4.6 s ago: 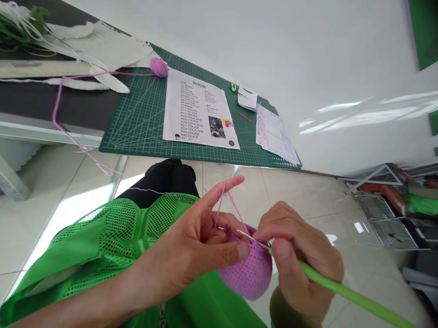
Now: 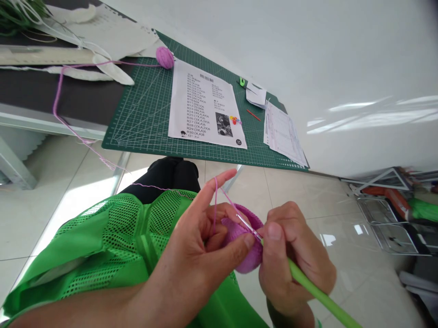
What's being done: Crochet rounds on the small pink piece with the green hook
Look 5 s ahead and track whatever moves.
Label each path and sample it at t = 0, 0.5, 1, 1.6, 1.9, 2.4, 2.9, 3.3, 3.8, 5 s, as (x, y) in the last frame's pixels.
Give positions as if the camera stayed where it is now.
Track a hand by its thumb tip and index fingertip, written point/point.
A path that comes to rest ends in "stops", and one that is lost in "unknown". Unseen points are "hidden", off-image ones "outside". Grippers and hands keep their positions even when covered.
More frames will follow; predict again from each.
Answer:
small pink crochet piece: (246, 242) (242, 231) (245, 236) (249, 251) (254, 271) (254, 275) (254, 261) (250, 242) (259, 232) (238, 244)
green crochet hook: (302, 280) (291, 275) (287, 276) (298, 288) (324, 299) (350, 297) (330, 290) (314, 285) (320, 273) (290, 240)
left hand: (263, 243)/(234, 171) (262, 242)/(228, 170) (269, 241)/(235, 173) (274, 246)/(245, 187) (276, 256)/(252, 194) (284, 263)/(260, 198) (281, 255)/(253, 193) (250, 204)/(252, 187) (249, 214)/(262, 208) (245, 223)/(230, 250)
right hand: (262, 226)/(259, 251) (275, 231)/(255, 239) (265, 220)/(260, 251) (283, 261)/(269, 264) (306, 256)/(290, 293) (320, 258)/(304, 289) unknown

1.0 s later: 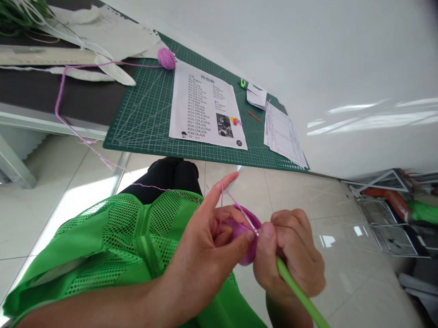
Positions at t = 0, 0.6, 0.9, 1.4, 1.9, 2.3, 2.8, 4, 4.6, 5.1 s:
small pink crochet piece: (245, 237) (249, 252) (254, 272) (255, 276) (254, 262) (250, 243) (260, 233) (239, 245) (241, 239) (238, 240)
green crochet hook: (287, 277) (298, 290) (324, 301) (351, 299) (330, 292) (314, 286) (320, 274) (291, 241) (293, 253) (294, 267)
left hand: (269, 243)/(235, 174) (275, 248)/(246, 188) (277, 257)/(253, 195) (285, 265)/(260, 200) (281, 256)/(253, 194) (251, 205)/(253, 188) (249, 215)/(263, 209) (245, 224)/(230, 251) (230, 235)/(233, 256) (228, 242)/(231, 268)
right hand: (265, 221)/(261, 252) (283, 263)/(269, 265) (306, 257)/(290, 295) (321, 259)/(304, 291) unknown

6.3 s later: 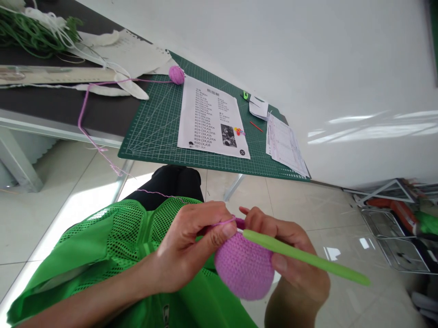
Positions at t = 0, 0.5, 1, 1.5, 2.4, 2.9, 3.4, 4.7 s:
small pink crochet piece: (244, 262) (237, 256) (232, 251) (231, 241) (241, 244) (249, 245) (245, 235) (231, 236)
green crochet hook: (300, 254) (288, 245) (282, 247) (281, 240) (273, 222) (273, 215) (265, 203) (281, 237)
left hand: (243, 225)/(221, 255) (239, 216)/(217, 245) (248, 223)/(225, 242) (215, 192)/(218, 209) (174, 167)/(180, 157) (141, 160)/(149, 165) unknown
right hand: (266, 272)/(264, 267) (255, 252)/(254, 248) (240, 230)/(244, 236) (246, 222)/(249, 229) (251, 220)/(255, 223) (256, 219)/(260, 221) (246, 208)/(253, 209) (238, 214)/(243, 219)

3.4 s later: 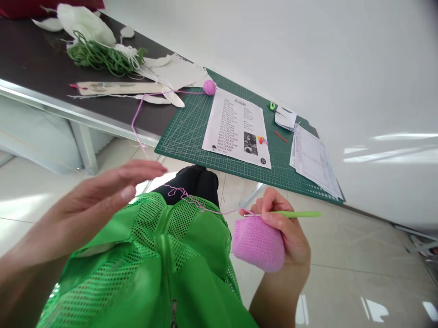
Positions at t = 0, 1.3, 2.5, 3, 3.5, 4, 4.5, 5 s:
small pink crochet piece: (258, 243) (243, 239) (247, 260) (243, 243) (249, 252) (278, 309) outside outside
green crochet hook: (283, 214) (299, 254) (305, 303) (280, 290) (304, 292) hidden hidden hidden
right hand: (262, 215)/(269, 219) (253, 220)/(258, 225) (260, 256)/(257, 254) (268, 240)/(250, 239) (278, 230)/(256, 245) (337, 263)/(294, 282) outside outside/(341, 327)

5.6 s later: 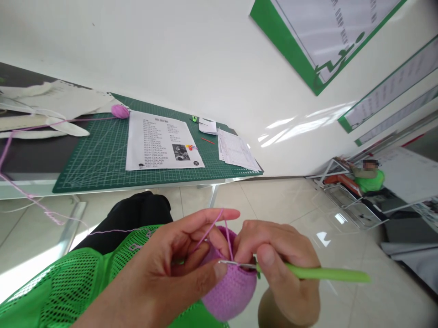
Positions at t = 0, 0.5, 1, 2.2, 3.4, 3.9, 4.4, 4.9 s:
small pink crochet piece: (228, 281) (215, 277) (215, 266) (205, 234) (214, 245) (209, 224) (208, 242) (209, 255)
green crochet hook: (298, 272) (286, 253) (287, 261) (235, 247) (259, 250) (236, 254) (243, 254) (276, 254)
left hand: (236, 258)/(235, 215) (223, 246)/(229, 212) (228, 239)/(230, 210) (213, 213)/(209, 193) (222, 218)/(219, 194) (222, 224)/(206, 191) (217, 225)/(216, 200) (221, 233)/(225, 204)
right hand: (259, 252)/(238, 280) (250, 236)/(225, 267) (238, 247)/(228, 264) (223, 239)/(209, 231) (233, 217)/(221, 237) (224, 217)/(218, 240) (230, 231)/(223, 247) (254, 230)/(254, 264)

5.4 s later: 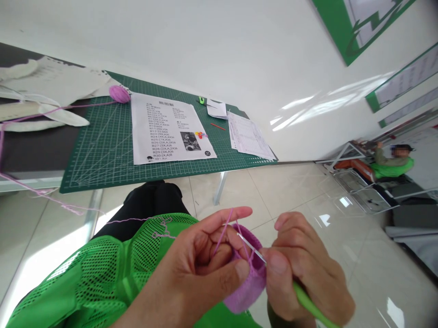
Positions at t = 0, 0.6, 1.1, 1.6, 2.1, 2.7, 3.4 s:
small pink crochet piece: (246, 273) (242, 254) (244, 258) (254, 250) (253, 260) (254, 273) (255, 282)
green crochet hook: (294, 288) (289, 289) (299, 286) (319, 260) (315, 270) (319, 272) (326, 281)
left hand: (267, 259)/(252, 213) (270, 255)/(228, 189) (237, 212)/(242, 199) (241, 219)/(234, 191) (271, 259)/(226, 178) (270, 246)/(226, 182) (268, 251)/(228, 189)
right hand: (271, 246)/(264, 271) (272, 279)/(246, 254) (286, 260)/(255, 247) (290, 228)/(265, 247) (277, 235)/(259, 257) (271, 244)/(259, 261) (275, 242)/(261, 264)

